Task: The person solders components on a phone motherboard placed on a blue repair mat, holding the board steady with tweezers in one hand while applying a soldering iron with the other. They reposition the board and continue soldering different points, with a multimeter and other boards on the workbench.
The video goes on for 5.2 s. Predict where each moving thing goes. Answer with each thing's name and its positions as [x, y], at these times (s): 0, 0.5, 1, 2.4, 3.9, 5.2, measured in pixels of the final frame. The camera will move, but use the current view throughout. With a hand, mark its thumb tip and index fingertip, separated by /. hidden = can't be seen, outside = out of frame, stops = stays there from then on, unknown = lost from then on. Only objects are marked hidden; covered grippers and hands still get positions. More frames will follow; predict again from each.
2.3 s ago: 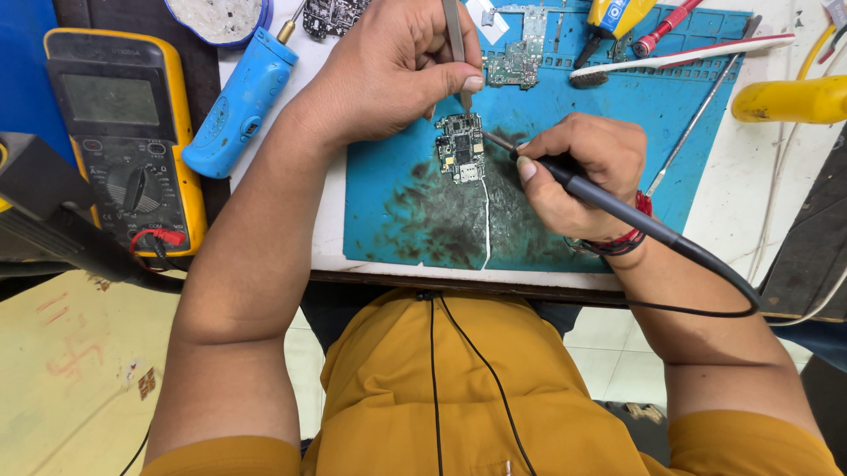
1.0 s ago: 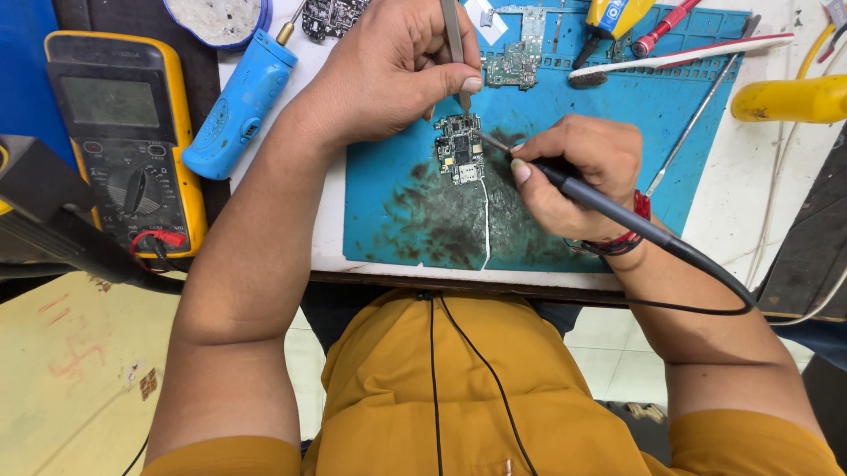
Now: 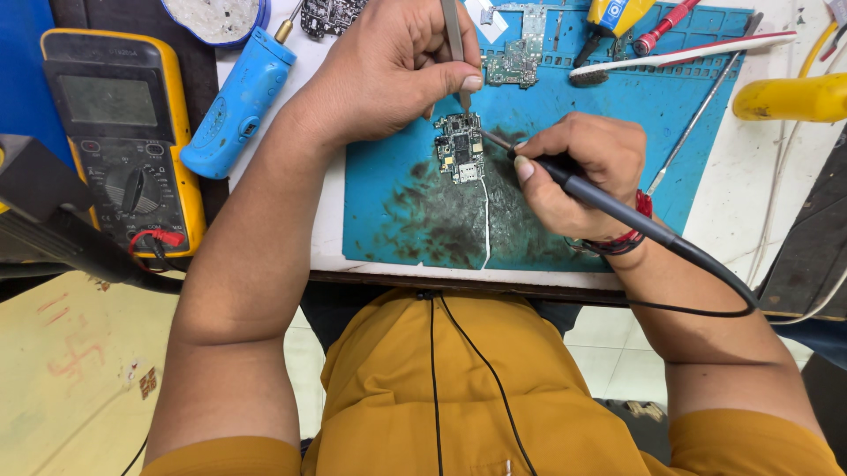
soldering iron: [586, 190] [586, 190] [583, 190] [584, 192] [581, 194] [513, 161]
phone motherboard with black chip: [459, 147] [459, 147] [459, 147] [459, 147] [459, 147] [477, 141]
right hand: [526, 161]/[532, 155] [527, 161]/[534, 155] [525, 162]/[532, 156] [525, 161]/[529, 157] [521, 163]/[524, 157] [482, 166]/[489, 101]

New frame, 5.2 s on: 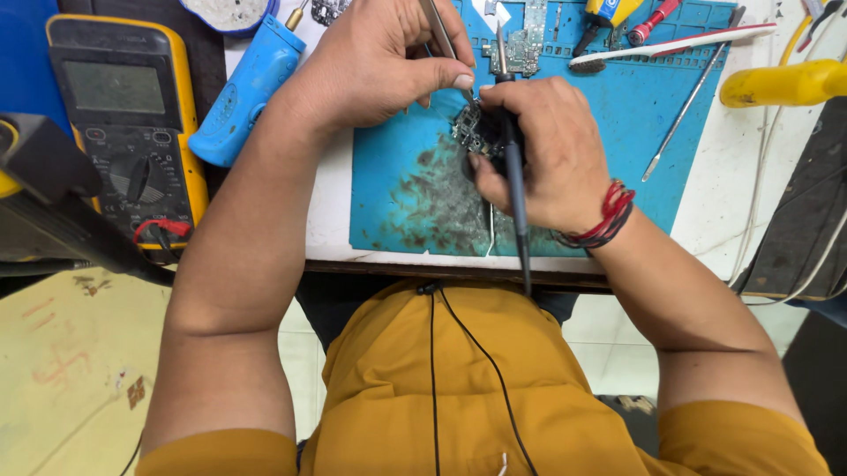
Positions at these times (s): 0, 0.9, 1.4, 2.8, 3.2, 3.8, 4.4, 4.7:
metal tweezers: [443, 40] [444, 19] [444, 36] [449, 46] stops
soldering iron: [512, 152] [583, 136] [550, 147] [587, 171] stops
left hand: [469, 79]/[466, 66] [463, 49]/[453, 42] [464, 70]/[459, 60] [467, 86]/[464, 82] stops
right hand: [482, 159]/[490, 94] [536, 95]/[537, 60] [513, 126]/[524, 96] [521, 151]/[533, 147] unknown

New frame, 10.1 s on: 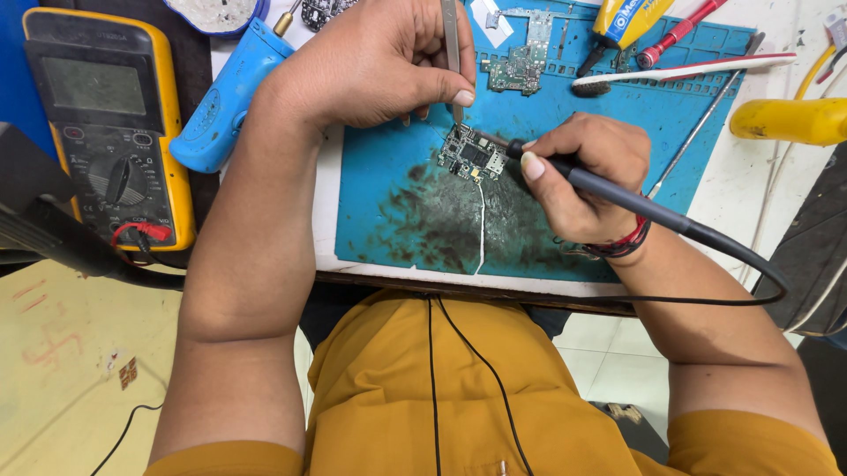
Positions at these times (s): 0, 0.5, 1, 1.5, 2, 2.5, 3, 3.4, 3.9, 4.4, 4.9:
soldering iron: [594, 185] [587, 189] [597, 182] [620, 161] [597, 181] [595, 182] stops
right hand: [529, 156]/[540, 155] [521, 161]/[533, 159] [532, 145]/[546, 138] [566, 133]/[567, 123] [525, 157]/[536, 153] [523, 159]/[535, 156] stops

